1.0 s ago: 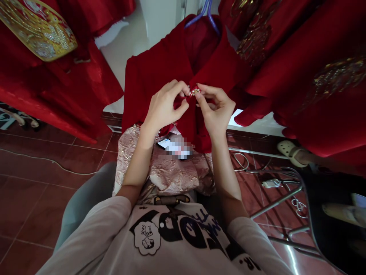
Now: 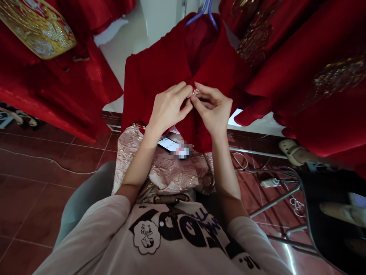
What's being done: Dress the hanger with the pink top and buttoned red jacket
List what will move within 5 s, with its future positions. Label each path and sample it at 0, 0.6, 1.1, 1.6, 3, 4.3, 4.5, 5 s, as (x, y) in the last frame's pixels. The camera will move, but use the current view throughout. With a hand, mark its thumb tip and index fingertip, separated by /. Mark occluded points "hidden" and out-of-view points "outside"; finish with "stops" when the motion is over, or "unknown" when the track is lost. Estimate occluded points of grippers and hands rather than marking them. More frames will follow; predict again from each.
red velvet jacket with pearl buttons: (180, 75) (180, 78) (180, 78) stops
left hand: (188, 100)/(190, 100) (185, 120)/(193, 98) (184, 126)/(194, 95) (184, 126)/(190, 100) (157, 111)/(161, 107) (166, 115)/(170, 107) (168, 112)/(170, 106) (164, 109)/(168, 105)
right hand: (190, 97)/(191, 85) (187, 108)/(198, 81) (173, 118)/(182, 92) (186, 116)/(189, 96) (206, 115)/(208, 107) (172, 108)/(176, 105) (172, 107)/(175, 105) (170, 105)/(173, 105)

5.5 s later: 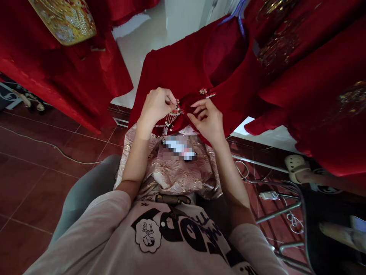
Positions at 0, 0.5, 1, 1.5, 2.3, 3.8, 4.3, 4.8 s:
left hand: (172, 107)/(176, 107) (170, 132)/(173, 133) (167, 133)/(173, 134) (173, 135)/(168, 128) (170, 129)/(171, 130) (170, 134)/(171, 130) (174, 132)/(174, 127) (177, 134)/(175, 126)
right hand: (188, 115)/(191, 108) (197, 135)/(198, 131) (198, 133)/(200, 130) (178, 132)/(182, 127) (178, 129)/(181, 128) (177, 133)/(182, 132) stops

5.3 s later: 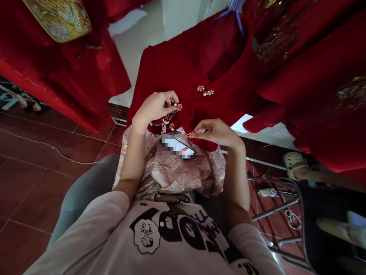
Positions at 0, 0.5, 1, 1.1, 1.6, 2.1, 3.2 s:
left hand: (174, 109)/(177, 103) (170, 106)/(177, 105) (175, 106)/(178, 104) (174, 107)/(178, 106) (176, 107)/(178, 107) (177, 107)/(181, 105) (203, 98)/(206, 91)
right hand: (189, 135)/(193, 135) (187, 137)/(191, 136) (186, 137)/(191, 136) (186, 137)/(190, 136) (185, 138)/(190, 136) (185, 137)/(190, 135) (200, 137)/(201, 136)

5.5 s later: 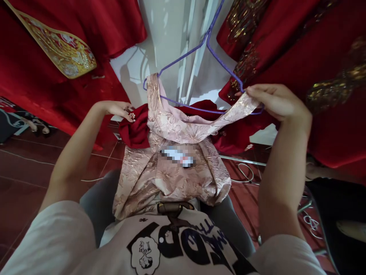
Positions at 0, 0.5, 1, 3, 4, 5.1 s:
pink brocade sleeveless top: (174, 149) (175, 149) (176, 151) (179, 164) (177, 162) (177, 154)
left hand: (140, 105)/(134, 102) (157, 68)/(149, 83) (138, 94)/(135, 102) (199, 118)/(195, 121) (152, 79)/(155, 90) (137, 74)/(138, 85)
right hand: (241, 89)/(240, 98) (244, 88)/(242, 93) (245, 112)/(246, 115) unknown

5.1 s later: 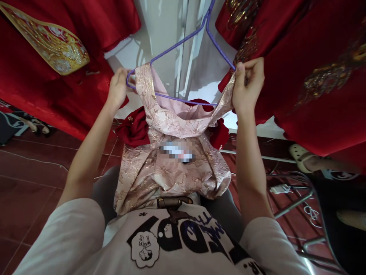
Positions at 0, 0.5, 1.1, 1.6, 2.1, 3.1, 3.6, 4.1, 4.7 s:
red velvet jacket with pearl buttons: (136, 128) (134, 127) (163, 88) (173, 80) (179, 81) (184, 84) (180, 88) (179, 82) (178, 83)
pink brocade sleeveless top: (174, 149) (174, 150) (173, 156) (171, 170) stops
purple wire hanger: (205, 29) (205, 28) (201, 22) (201, 31) stops
left hand: (130, 67)/(133, 79) (133, 115)/(128, 111) (175, 23)/(165, 38) (180, 61)/(163, 72) (172, 66)/(159, 75) (177, 69)/(173, 71) (188, 99)/(191, 92) (181, 99)/(182, 95) (187, 105)/(187, 105)
right hand: (242, 60)/(240, 73) (244, 61)/(241, 74) (245, 65)/(239, 81) (209, 69)/(210, 89) (211, 75)/(219, 78) (204, 102)/(202, 99) (191, 95)/(196, 82) (189, 99)/(190, 89) (189, 100)/(187, 92)

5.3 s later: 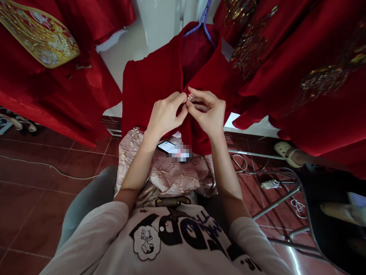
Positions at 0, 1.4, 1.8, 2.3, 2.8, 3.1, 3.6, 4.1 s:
left hand: (185, 106)/(186, 107) (175, 110)/(172, 111) (176, 119)/(174, 115) (158, 110)/(159, 108) (163, 114)/(165, 110) (162, 113)/(164, 108) (161, 114)/(165, 111) (160, 113)/(164, 112)
right hand: (184, 103)/(184, 89) (185, 119)/(186, 111) (174, 119)/(181, 110) (175, 115)/(181, 108) (170, 111)/(175, 106) (168, 109)/(172, 105) (169, 108)/(171, 106) (167, 108)/(169, 110)

